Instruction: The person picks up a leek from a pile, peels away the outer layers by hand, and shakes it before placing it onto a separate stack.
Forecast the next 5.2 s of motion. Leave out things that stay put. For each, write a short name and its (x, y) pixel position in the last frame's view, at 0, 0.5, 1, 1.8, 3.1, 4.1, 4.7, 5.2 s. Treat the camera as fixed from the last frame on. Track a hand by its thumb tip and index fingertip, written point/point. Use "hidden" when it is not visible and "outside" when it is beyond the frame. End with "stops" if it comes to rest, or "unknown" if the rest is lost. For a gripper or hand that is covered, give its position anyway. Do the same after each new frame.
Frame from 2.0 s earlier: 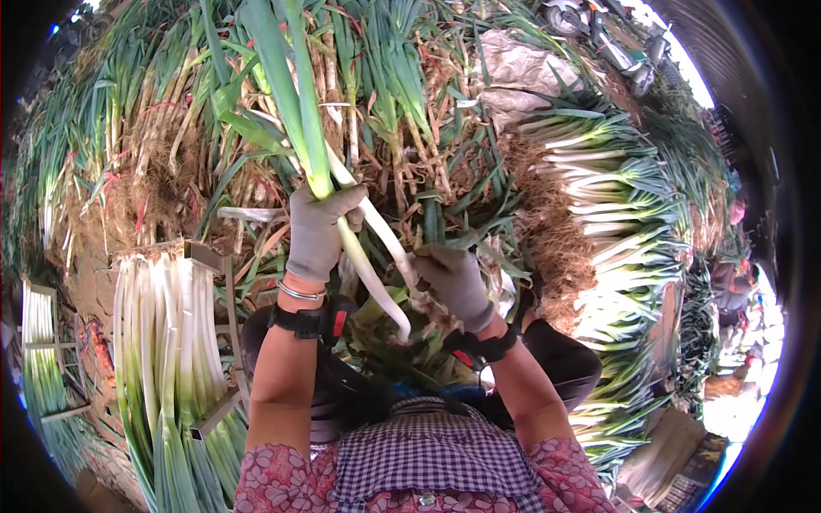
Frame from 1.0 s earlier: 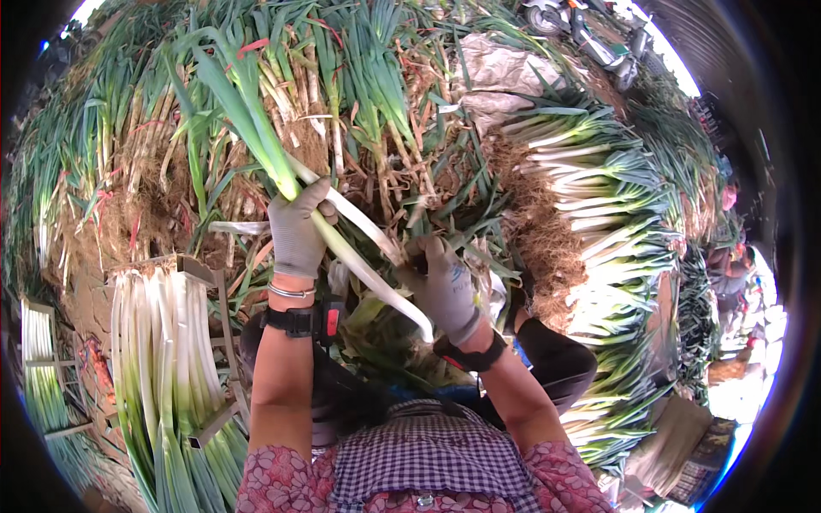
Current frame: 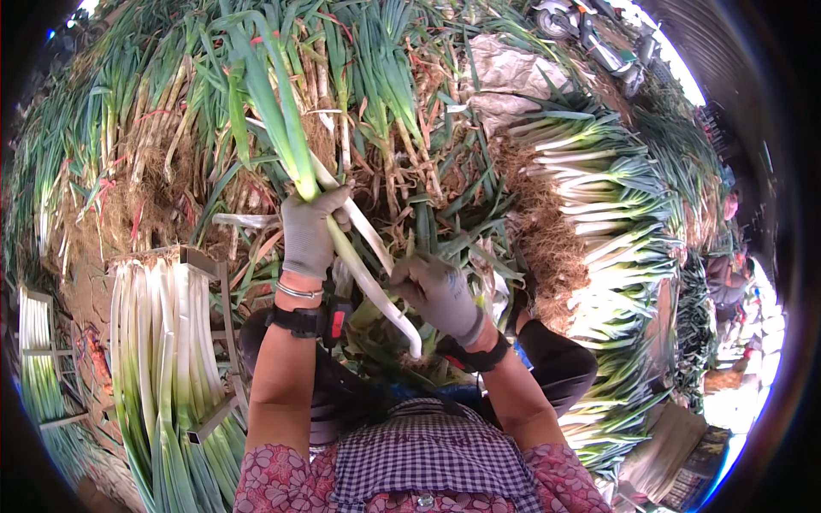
thick leek with curved white stem: (321, 212) (308, 206) (286, 193) (343, 207) (445, 220) (436, 178) (444, 188) (380, 197)
slender leek with dry outer skin: (333, 190) (326, 188) (305, 179) (361, 193) (636, 423) hidden hidden hidden
left hand: (345, 191)/(343, 191) (318, 171)/(318, 175) (289, 160)/(290, 163) (356, 186)/(357, 190) (359, 163)/(368, 160) (441, 179)/(446, 171) (460, 202)/(451, 193) (332, 145)/(320, 149)
right hand: (397, 285)/(404, 277) (443, 305)/(444, 254) (521, 349)/(517, 347) (517, 307)/(496, 299) (579, 459)/(583, 458) (505, 348)/(485, 360) (467, 287)/(478, 282) (632, 324)/(625, 324)

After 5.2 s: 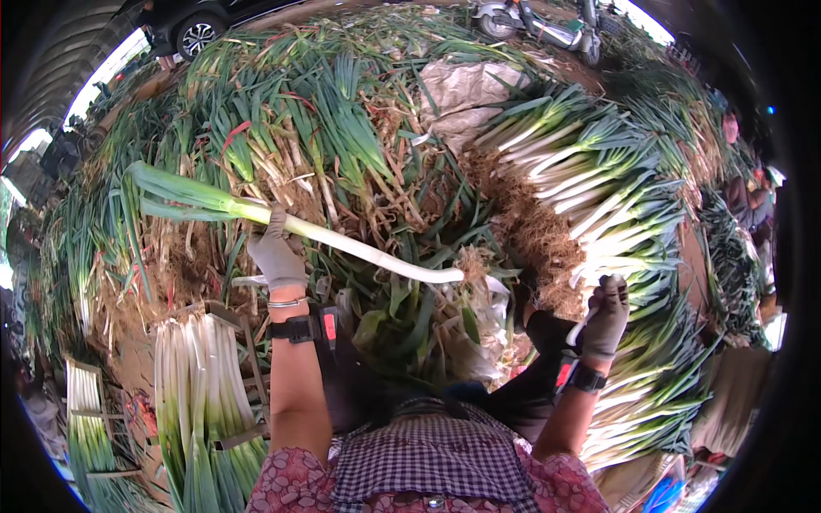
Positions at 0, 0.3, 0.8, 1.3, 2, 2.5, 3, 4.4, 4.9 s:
thick leek with curved white stem: (293, 224) (325, 221) (336, 221) (339, 218) (416, 227) (676, 365) (627, 457) hidden hidden
straight leek with broad green leaves: hidden hidden hidden hidden hidden hidden hidden (373, 176) (380, 206)
left hand: (278, 203)/(276, 208) (319, 197)/(313, 200) (337, 205)/(340, 203) (334, 197)/(331, 196) (331, 188)/(337, 187) (665, 330)/(677, 313) (490, 262)/(489, 257) (347, 289)/(356, 273) (367, 238)/(378, 242)
right hand: (609, 274)/(601, 276) (416, 273)/(423, 248) (434, 274)/(441, 261) (443, 275)/(455, 268) (524, 295)/(540, 260) (594, 426)/(594, 416) (562, 477)/(560, 478) (388, 226)/(393, 224) (443, 252)/(431, 262)

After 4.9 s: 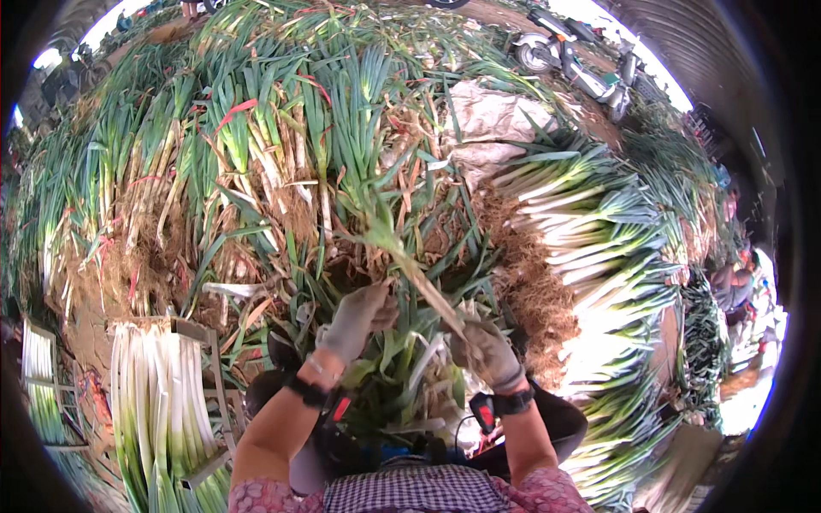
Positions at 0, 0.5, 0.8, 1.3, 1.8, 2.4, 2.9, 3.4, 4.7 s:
straight leek with broad green leaves: (400, 256) (356, 284) (305, 269) (308, 278) (305, 288) (309, 283) (309, 294) (274, 293) (268, 287)
left hand: (378, 292)/(387, 296) (335, 263)/(355, 254) (273, 255)/(289, 245) (298, 276)/(308, 261) (294, 275)/(292, 268) (302, 269)/(312, 259) (296, 278)/(316, 260) (245, 269)/(277, 243) (252, 269)/(263, 266)
right hand: (463, 330)/(444, 332) (371, 308)/(383, 279) (417, 360)/(422, 357) (328, 327)/(335, 301) (351, 340)/(358, 327) (337, 326)/(348, 312) (359, 325)/(350, 327) (409, 342)/(415, 331) (405, 368)/(410, 355)

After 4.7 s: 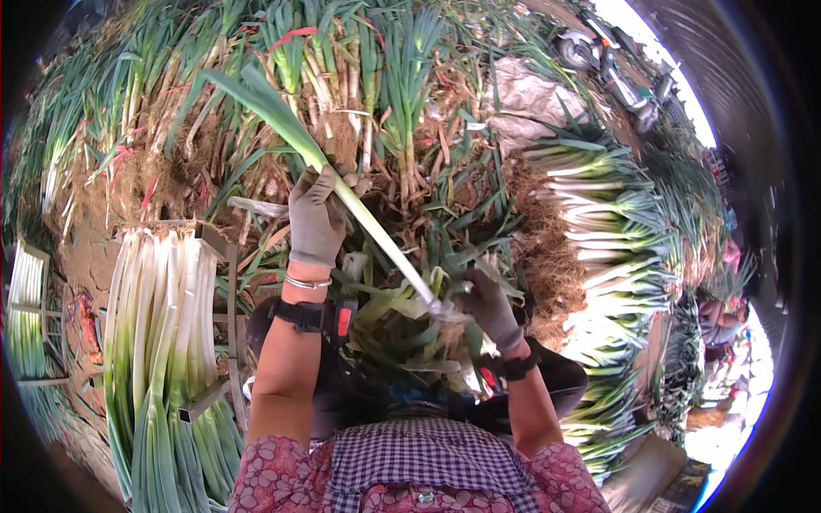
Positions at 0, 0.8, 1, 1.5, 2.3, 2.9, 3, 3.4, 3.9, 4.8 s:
straight leek with broad green leaves: (337, 187) (282, 203) (293, 200) (287, 183) (303, 184) (374, 187) (381, 200) (364, 196) (378, 183) (386, 181)
long leek with brownish bent base: hidden hidden hidden (419, 93) (428, 93) (567, 173) (504, 203) (443, 216) (466, 227) (455, 191)
left hand: (325, 166)/(336, 166) (250, 166)/(261, 164) (253, 160)/(265, 158) (302, 184)/(300, 173) (330, 170)/(336, 179) (394, 164)/(398, 170) (402, 166)/(405, 174) (383, 184)/(386, 172) (401, 184)/(401, 174) (416, 180)/(420, 172)
right hand: (447, 297)/(451, 287) (469, 360)/(465, 357) (449, 324)/(459, 291) (406, 229)/(404, 216) (420, 223)/(414, 216) (470, 341)/(468, 328) (467, 352)/(466, 337) (391, 224)/(405, 207) (398, 228)/(413, 225) (430, 239)/(426, 234)

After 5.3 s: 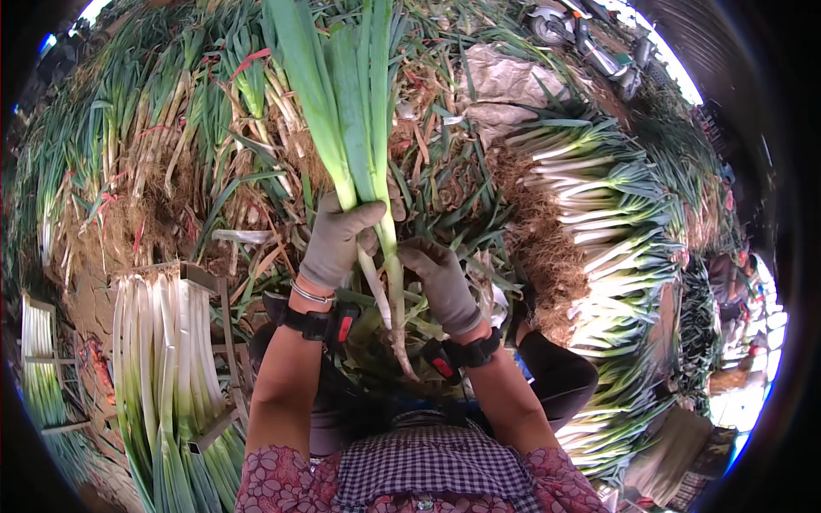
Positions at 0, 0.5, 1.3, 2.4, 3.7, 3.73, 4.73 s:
straight leek with broad green leaves: (349, 205) (345, 215) (331, 209) (317, 204) (312, 198) (310, 199) (313, 207)
long leek with brownish bent base: (384, 215) (369, 228) (357, 225) (339, 216) (343, 209) (340, 210) (336, 218)
left hand: (383, 203)/(391, 191) (378, 210)/(385, 206) (357, 210)/(372, 193) (331, 200)/(357, 185) (338, 187)/(354, 177) (335, 187)/(352, 176) (336, 190)/(348, 184)
right hand: (398, 254)/(391, 251) (403, 257)/(395, 254) (391, 262)/(382, 254) (395, 284)/(391, 278) (390, 251)/(382, 238) (390, 253)/(382, 241) (380, 309)/(368, 301)

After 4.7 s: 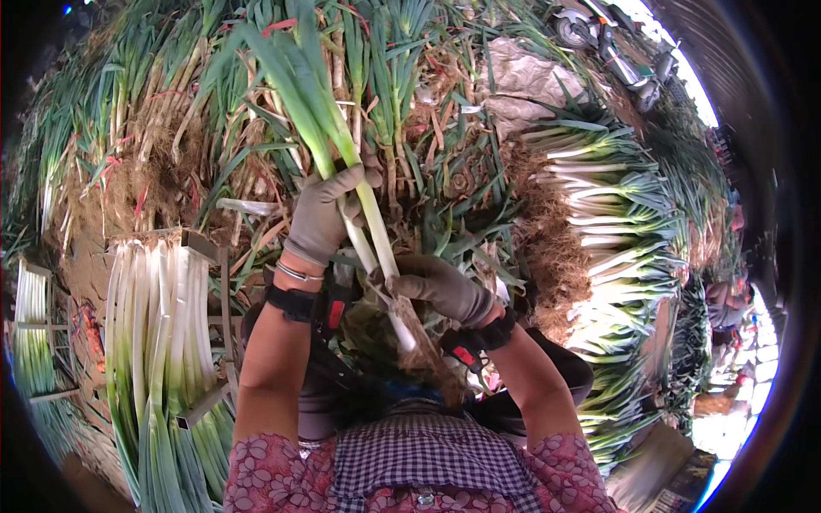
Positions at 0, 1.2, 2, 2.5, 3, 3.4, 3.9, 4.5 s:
straight leek with broad green leaves: (331, 180) (245, 202) (346, 188) (684, 307) (558, 458) (572, 450) hidden hidden
long leek with brownish bent base: (363, 190) (276, 187) (400, 188) (702, 332) (555, 468) (573, 461) hidden hidden
leek with loose leaves and mottled stem: hidden hidden hidden hidden hidden hidden (429, 123) (405, 115)
left hand: (356, 164)/(369, 159) (217, 163)/(219, 162) (320, 119)/(318, 119) (731, 301)/(729, 271) (611, 348)/(603, 335) (518, 282)/(511, 276) (430, 243)/(435, 241) (382, 261)/(389, 244)
right hand: (390, 291)/(377, 281) (481, 368)/(482, 355) (495, 302)/(533, 252) (576, 396)/(593, 380) (514, 449)/(503, 453) (538, 454)/(538, 462) (504, 217)/(497, 207) (401, 204)/(403, 203)

